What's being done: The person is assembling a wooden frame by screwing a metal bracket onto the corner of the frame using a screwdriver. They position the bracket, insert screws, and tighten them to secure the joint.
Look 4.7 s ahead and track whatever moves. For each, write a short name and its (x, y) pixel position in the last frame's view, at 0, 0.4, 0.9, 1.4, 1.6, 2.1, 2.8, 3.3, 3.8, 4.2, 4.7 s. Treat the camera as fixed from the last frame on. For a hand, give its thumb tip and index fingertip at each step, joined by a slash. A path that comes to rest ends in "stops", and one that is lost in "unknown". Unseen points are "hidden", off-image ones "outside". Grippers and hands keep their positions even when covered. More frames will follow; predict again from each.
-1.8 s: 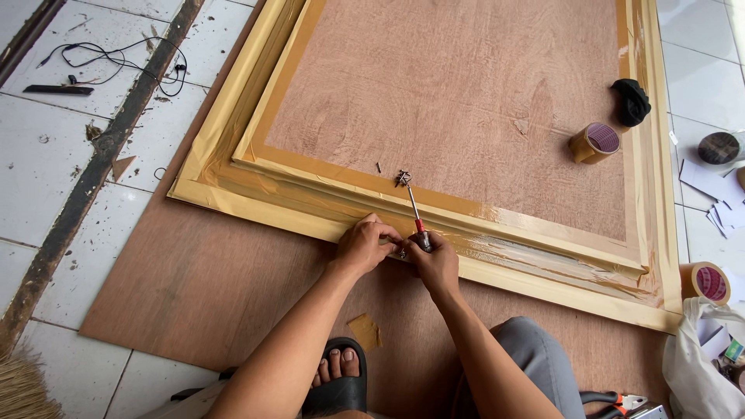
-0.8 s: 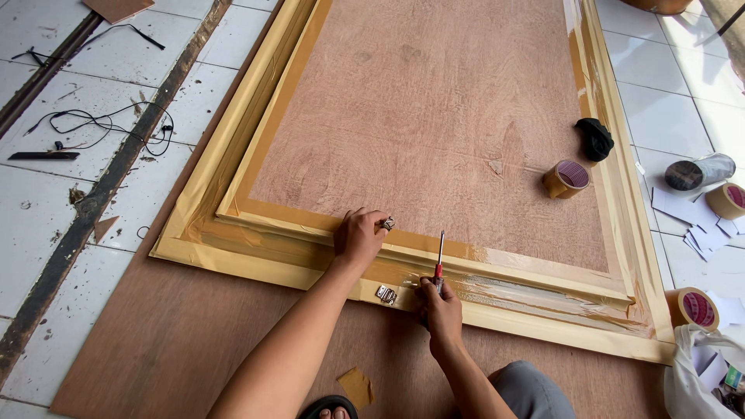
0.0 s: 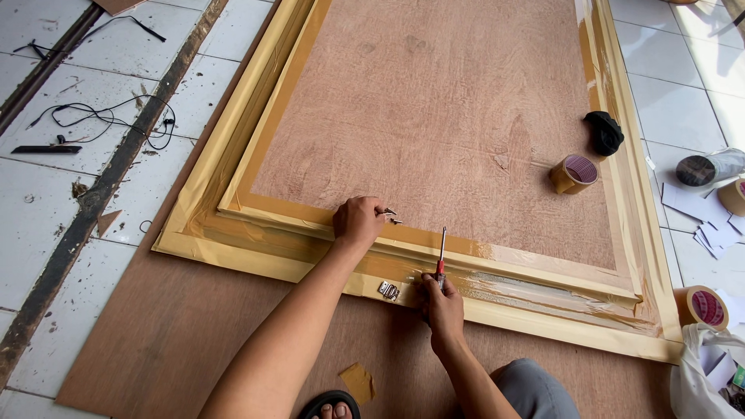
red-handled screwdriver: (440, 267) (441, 267) (441, 266) (440, 268) (441, 268) (416, 279) (445, 285) (446, 288) (428, 297) (425, 296) (425, 303)
single small screw: hidden hidden hidden hidden hidden (378, 268) (358, 276) (355, 276) (391, 265) (388, 264) (396, 274)
left hand: (383, 217)/(385, 212) (377, 216)/(378, 209) (380, 213)/(397, 210) (391, 219)/(386, 217) (394, 208)/(386, 206) (375, 265)/(375, 265) (354, 323)/(356, 281) (345, 312)/(356, 279) (380, 267)/(382, 265) (384, 259)/(387, 256) (389, 267)/(388, 268)
right hand: (426, 277)/(426, 284) (427, 278)/(424, 282) (427, 277)/(423, 281) (424, 279)/(424, 283) (424, 278)/(423, 282) (432, 308)/(430, 280) (453, 309)/(455, 295) (455, 310)/(457, 297) (442, 313)/(445, 293) (440, 315)/(443, 296) (440, 323)/(438, 304)

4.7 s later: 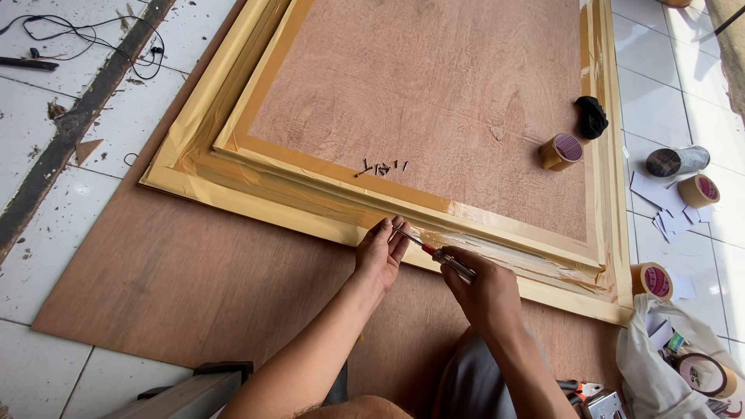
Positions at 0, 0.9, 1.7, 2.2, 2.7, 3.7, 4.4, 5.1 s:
red-handled screwdriver: (428, 249) (410, 237) (397, 224) (428, 212) (390, 194) (442, 225) (425, 227) (398, 230)
small metal hanger bracket: (379, 242) (379, 242) (379, 242) (377, 244) (372, 250) (392, 233) (389, 232) (380, 229)
single small screw: (395, 227) (389, 235) (387, 237) (362, 203) (362, 203) (412, 233) (398, 232) (385, 227)
left hand: (390, 219)/(388, 220) (389, 239)/(389, 236) (387, 237)/(387, 236) (374, 237)/(375, 237) (378, 254)/(377, 250) (392, 234)/(394, 224) (390, 234)/(389, 227) (377, 230)/(376, 226)
right hand: (442, 267)/(441, 250) (429, 243)/(413, 244) (407, 223)/(401, 227) (443, 223)/(436, 206) (381, 210)/(380, 203) (416, 233)/(413, 227) (400, 234)/(399, 231) (388, 235)/(393, 229)

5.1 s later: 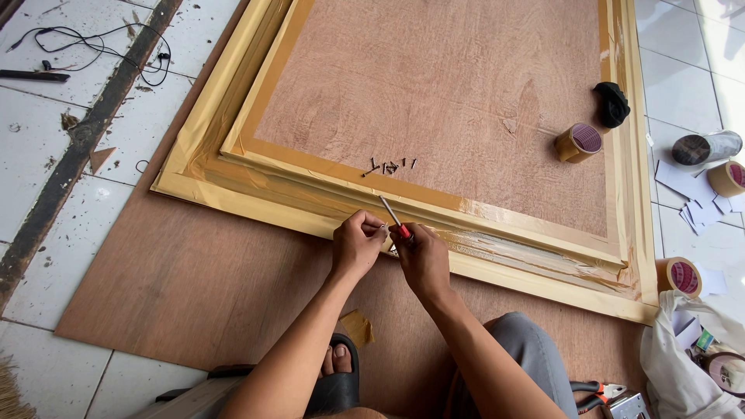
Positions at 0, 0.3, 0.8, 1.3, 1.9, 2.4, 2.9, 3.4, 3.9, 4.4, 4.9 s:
red-handled screwdriver: (403, 230) (419, 222) (426, 228) (417, 224) (400, 220) (417, 206) (399, 225) (384, 228) (383, 223) (470, 238) (438, 231)
small metal hanger bracket: (385, 229) (374, 230) (393, 225) (395, 241) (390, 245) (389, 244) (381, 236) (382, 238) (383, 239) (384, 240) (382, 224)
single small screw: (390, 228) (405, 229) (405, 236) hidden hidden hidden hidden hidden hidden hidden (408, 235)
left hand: (383, 231)/(381, 226) (370, 233)/(371, 224) (397, 233)/(400, 220) (393, 235)/(397, 233) (384, 247)/(387, 237) (383, 245)/(387, 234) (381, 244)/(380, 233) (376, 247)/(378, 234) (373, 241)/(379, 234) (391, 255)/(390, 234) (375, 230)/(379, 229)
right hand: (393, 236)/(397, 230) (404, 233)/(405, 230) (405, 237)/(407, 237) (399, 239)/(402, 249) (398, 239)/(405, 244) (403, 227)/(404, 221) (393, 238)/(396, 230) (395, 236)/(394, 237) (392, 233)/(393, 234) (442, 246)/(445, 241) (410, 241)/(411, 233)

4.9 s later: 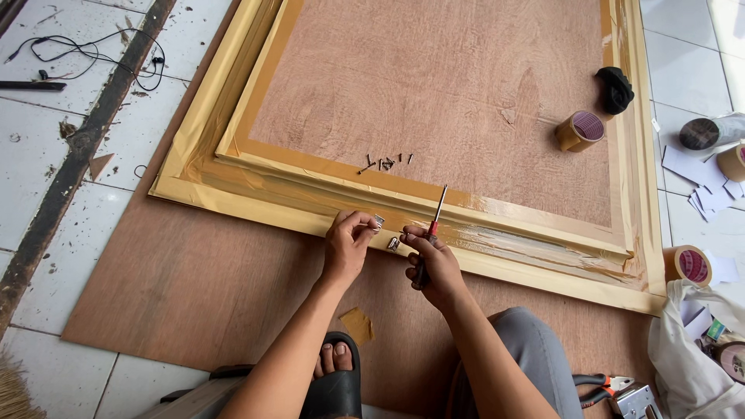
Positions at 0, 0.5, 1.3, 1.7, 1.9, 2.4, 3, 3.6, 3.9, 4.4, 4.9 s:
red-handled screwdriver: (433, 228) (432, 226) (421, 228) (421, 228) (420, 227) (415, 228) (426, 227) stops
small metal hanger bracket: (377, 222) (389, 232) (390, 236) (390, 235) (390, 232) (387, 243) (394, 230) stops
left hand: (371, 228)/(374, 227) (388, 234)/(375, 220) (385, 236)/(385, 232) (384, 232)/(383, 230) (386, 232)/(383, 230) (387, 236)/(387, 235) (388, 231)/(389, 227) (393, 235)/(391, 234) stops

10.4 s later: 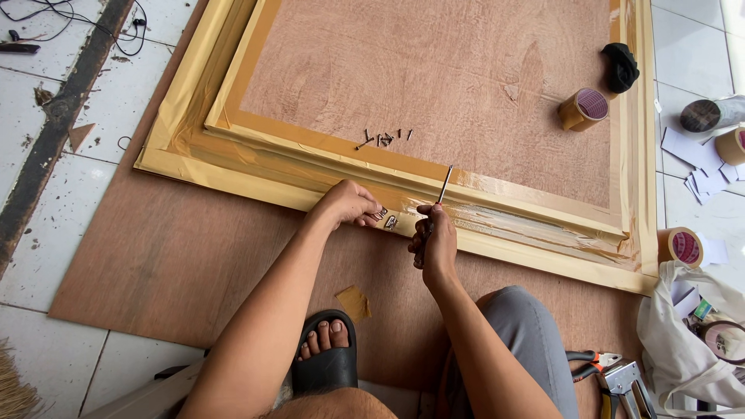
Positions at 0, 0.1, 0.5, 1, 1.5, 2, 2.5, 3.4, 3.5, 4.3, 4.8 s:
red-handled screwdriver: (434, 212) (436, 212) (436, 211) (437, 211) (436, 201) (411, 185) (414, 182) (416, 175) (409, 181) (425, 175) (405, 183)
right hand: (436, 207)/(419, 212) (437, 208)/(421, 212) (437, 206)/(421, 212) (438, 207)/(422, 212) (428, 203)/(427, 195) (409, 155)/(405, 188) (411, 155)/(410, 189) (411, 149)/(411, 180) (406, 155)/(402, 185) (420, 152)/(422, 181) (397, 165)/(400, 190)

